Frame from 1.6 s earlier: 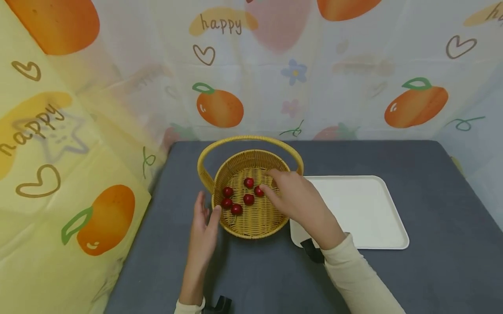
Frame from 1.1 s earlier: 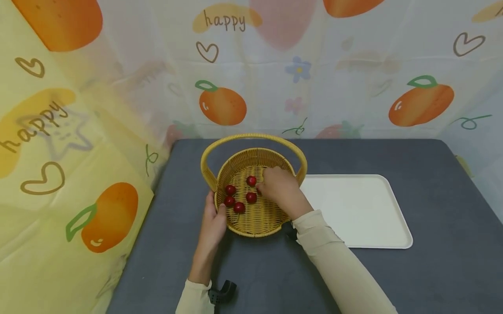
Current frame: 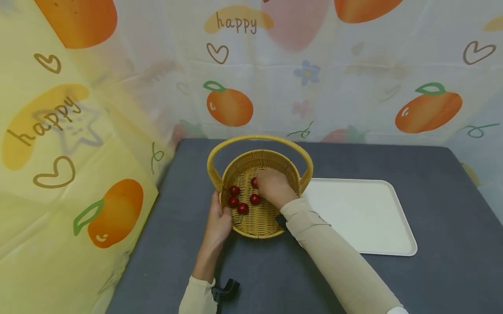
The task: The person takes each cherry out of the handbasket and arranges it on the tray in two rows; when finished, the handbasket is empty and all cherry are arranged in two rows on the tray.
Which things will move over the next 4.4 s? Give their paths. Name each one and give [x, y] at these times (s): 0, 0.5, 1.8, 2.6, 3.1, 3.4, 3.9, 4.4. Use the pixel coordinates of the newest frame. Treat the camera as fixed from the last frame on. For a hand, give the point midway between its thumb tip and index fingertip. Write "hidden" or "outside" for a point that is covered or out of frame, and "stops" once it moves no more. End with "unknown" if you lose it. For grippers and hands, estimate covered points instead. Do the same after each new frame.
red cherry: hidden [262, 189] [323, 189] [315, 195] stops
right hand: [257, 187] [259, 193] [318, 192] [310, 195] [310, 196] [310, 196] [316, 187] [311, 173]

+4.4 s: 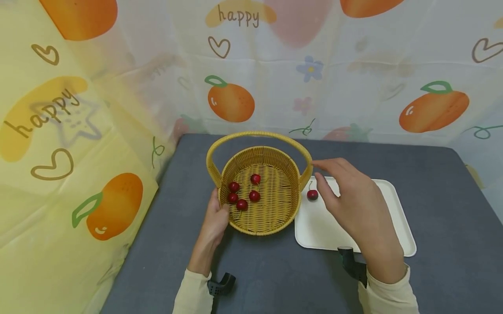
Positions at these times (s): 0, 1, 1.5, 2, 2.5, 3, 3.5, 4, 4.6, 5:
red cherry: [255, 196] [255, 196] [255, 196] [256, 195] [257, 193] [258, 192] [304, 181] [350, 184] [341, 194] [338, 195]
right hand: [310, 172] [244, 174] [249, 192] [248, 194] [250, 196] [254, 197] [296, 183] [343, 186] [334, 196] [331, 196]

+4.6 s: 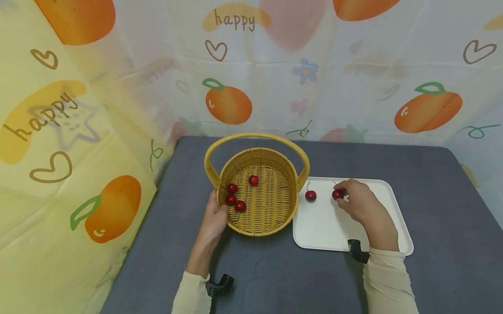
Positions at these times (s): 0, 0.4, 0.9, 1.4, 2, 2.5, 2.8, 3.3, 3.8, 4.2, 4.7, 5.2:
right hand: [331, 196] [328, 196] [323, 197] [324, 195] [323, 195] [324, 196] [325, 196] [327, 196] [332, 172] [298, 169] [246, 172] [241, 173]

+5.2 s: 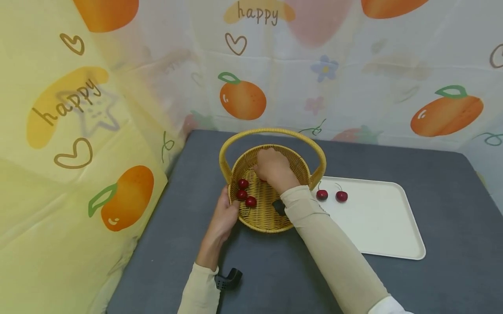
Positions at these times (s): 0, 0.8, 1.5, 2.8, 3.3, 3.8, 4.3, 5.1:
red cherry: hidden hidden [255, 181] [371, 190] [373, 194] [366, 195] [363, 196] [361, 197]
right hand: [253, 169] [253, 171] [250, 183] [362, 191] [365, 196] [359, 197] stops

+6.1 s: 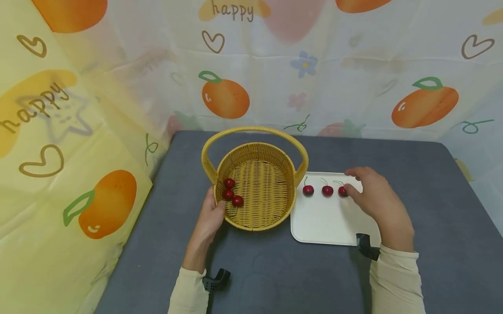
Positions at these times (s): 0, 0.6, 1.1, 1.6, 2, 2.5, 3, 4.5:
red cherry: [237, 201] [237, 201] [237, 201] [237, 201] [237, 201] [236, 202] hidden [327, 200]
right hand: [340, 182] [309, 168] [238, 176] [227, 191] [232, 202] [234, 202] [236, 199] [320, 205]

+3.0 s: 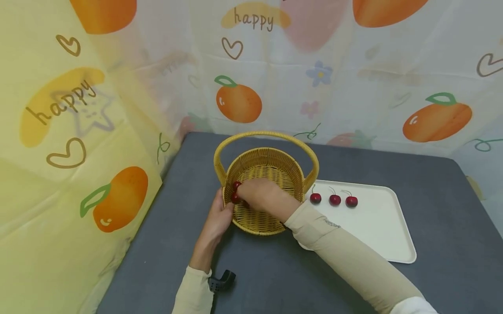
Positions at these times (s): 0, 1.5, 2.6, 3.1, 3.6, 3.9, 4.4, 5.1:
red cherry: hidden [336, 208] [321, 218] [318, 217] [317, 218] stops
right hand: [245, 202] [329, 213] [316, 224] [313, 223] [312, 224] [312, 225] [314, 222] [313, 207]

